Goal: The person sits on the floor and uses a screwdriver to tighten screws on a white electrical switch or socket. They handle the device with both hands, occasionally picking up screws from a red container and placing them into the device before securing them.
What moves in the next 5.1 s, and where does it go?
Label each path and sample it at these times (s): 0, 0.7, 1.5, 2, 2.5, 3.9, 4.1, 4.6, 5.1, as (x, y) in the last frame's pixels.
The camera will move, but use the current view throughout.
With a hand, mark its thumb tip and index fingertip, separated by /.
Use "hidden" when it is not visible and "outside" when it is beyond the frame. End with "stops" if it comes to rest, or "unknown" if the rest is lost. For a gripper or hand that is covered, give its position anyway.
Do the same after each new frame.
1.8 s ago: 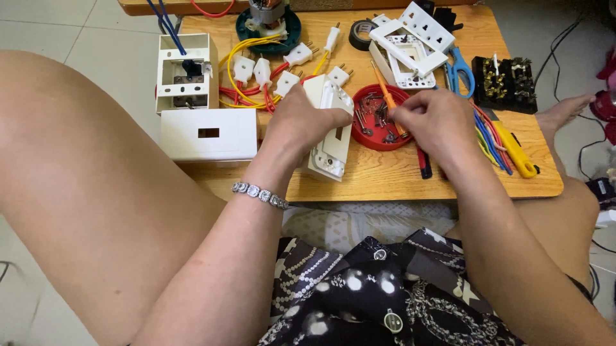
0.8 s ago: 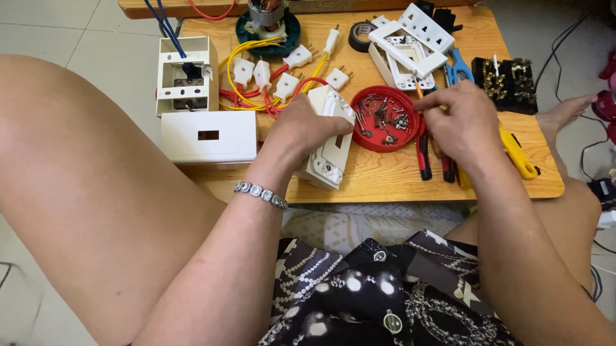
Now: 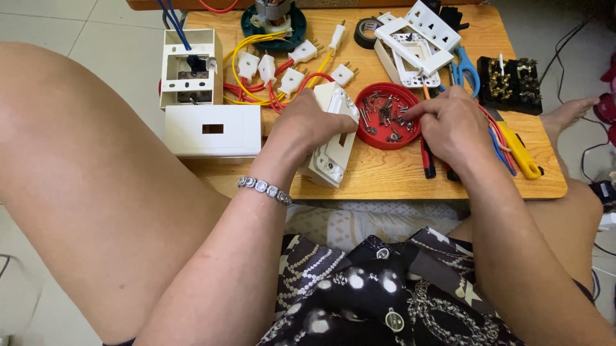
right hand: (432, 118)/(407, 118) (435, 109)/(411, 98) (432, 109)/(409, 103) (427, 114)/(397, 120) (432, 127)/(400, 141) (442, 116)/(416, 115) (427, 121)/(416, 121) (403, 119)/(396, 114) (396, 124)/(392, 118)

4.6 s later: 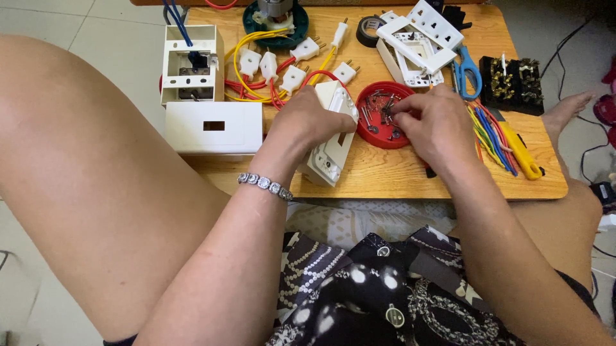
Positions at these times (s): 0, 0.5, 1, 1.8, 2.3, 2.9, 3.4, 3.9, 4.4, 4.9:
white switch box with exposed screw holes: (331, 134) (331, 133) (326, 132) (362, 122) (362, 125) (366, 128) (366, 127) (368, 124) (353, 107) (350, 108)
small metal screw: hidden hidden (396, 97) (380, 89) (381, 89) (384, 92) (383, 93) (380, 85) (356, 68) (353, 72)
left hand: (352, 131)/(316, 102) (352, 130)/(317, 103) (349, 127)/(313, 101) (395, 120)/(372, 95) (388, 123)/(368, 101) (383, 118)/(372, 100) (382, 118)/(372, 98) (379, 110)/(376, 100) (366, 87)/(347, 81) (377, 91)/(348, 83)
right hand: (404, 117)/(397, 112) (397, 122)/(393, 116) (397, 106)/(399, 93) (379, 92)/(389, 84) (384, 95)/(386, 85) (393, 91)/(396, 80) (393, 89)/(394, 74) (412, 80)/(414, 62) (375, 100)/(376, 93) (368, 103)/(368, 90)

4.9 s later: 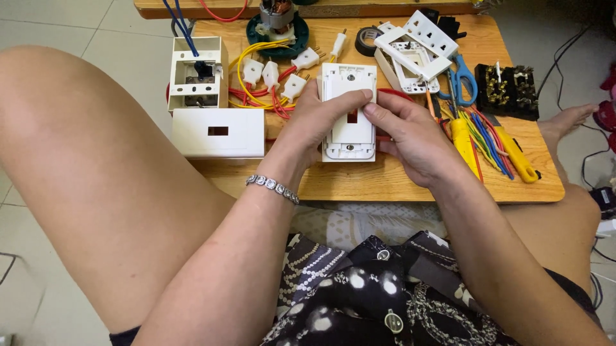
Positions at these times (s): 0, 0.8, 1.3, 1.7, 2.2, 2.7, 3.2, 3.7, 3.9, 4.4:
white switch box with exposed screw holes: (348, 112) (336, 112) (330, 118) (329, 114) (325, 105) (325, 104) (325, 99) (325, 95) stops
orange screwdriver: (431, 109) (431, 109) (441, 120) (420, 98) (392, 103) (390, 106) (392, 107) (397, 111) (400, 114) (393, 117)
small metal screw: (350, 78) (340, 79) (341, 87) (340, 85) (339, 77) (340, 79) stops
left hand: (373, 96)/(346, 89) (368, 99)/(334, 91) (360, 110)/(323, 95) (351, 108)/(316, 82) (346, 100)/(311, 73) (345, 101)/(312, 71) stops
right hand: (365, 107)/(365, 95) (424, 103)/(431, 100) (430, 124)/(441, 123) (420, 101)/(408, 96) (400, 101)/(388, 93) (395, 100)/(385, 92) (395, 101)/(385, 93) (392, 111)/(385, 97) (391, 109)/(381, 109) (375, 114)/(370, 120)

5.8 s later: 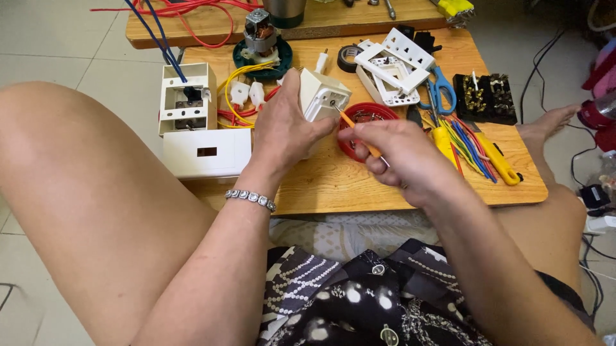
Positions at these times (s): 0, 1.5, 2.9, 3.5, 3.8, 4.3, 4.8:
white switch box with exposed screw holes: (318, 106) (323, 104) (330, 117) (330, 110) (335, 107) (303, 105) (319, 124)
orange screwdriver: (364, 138) (374, 150) (373, 152) (375, 119) (372, 119) (375, 107) (369, 125)
small metal screw: (333, 103) (338, 102) (328, 83) (322, 76) (325, 75) (293, 68) (325, 95)
left hand: (333, 125)/(310, 93) (336, 121)/(310, 90) (284, 72)/(314, 76) (286, 76)/(305, 72) (287, 75)/(305, 70) (314, 73)/(283, 80) (332, 102)/(297, 90)
right hand: (359, 125)/(348, 135) (366, 121)/(352, 126) (349, 118)/(341, 125) (337, 120)/(358, 92) (326, 131)/(361, 90) (373, 101)/(366, 90) (391, 108)/(393, 95)

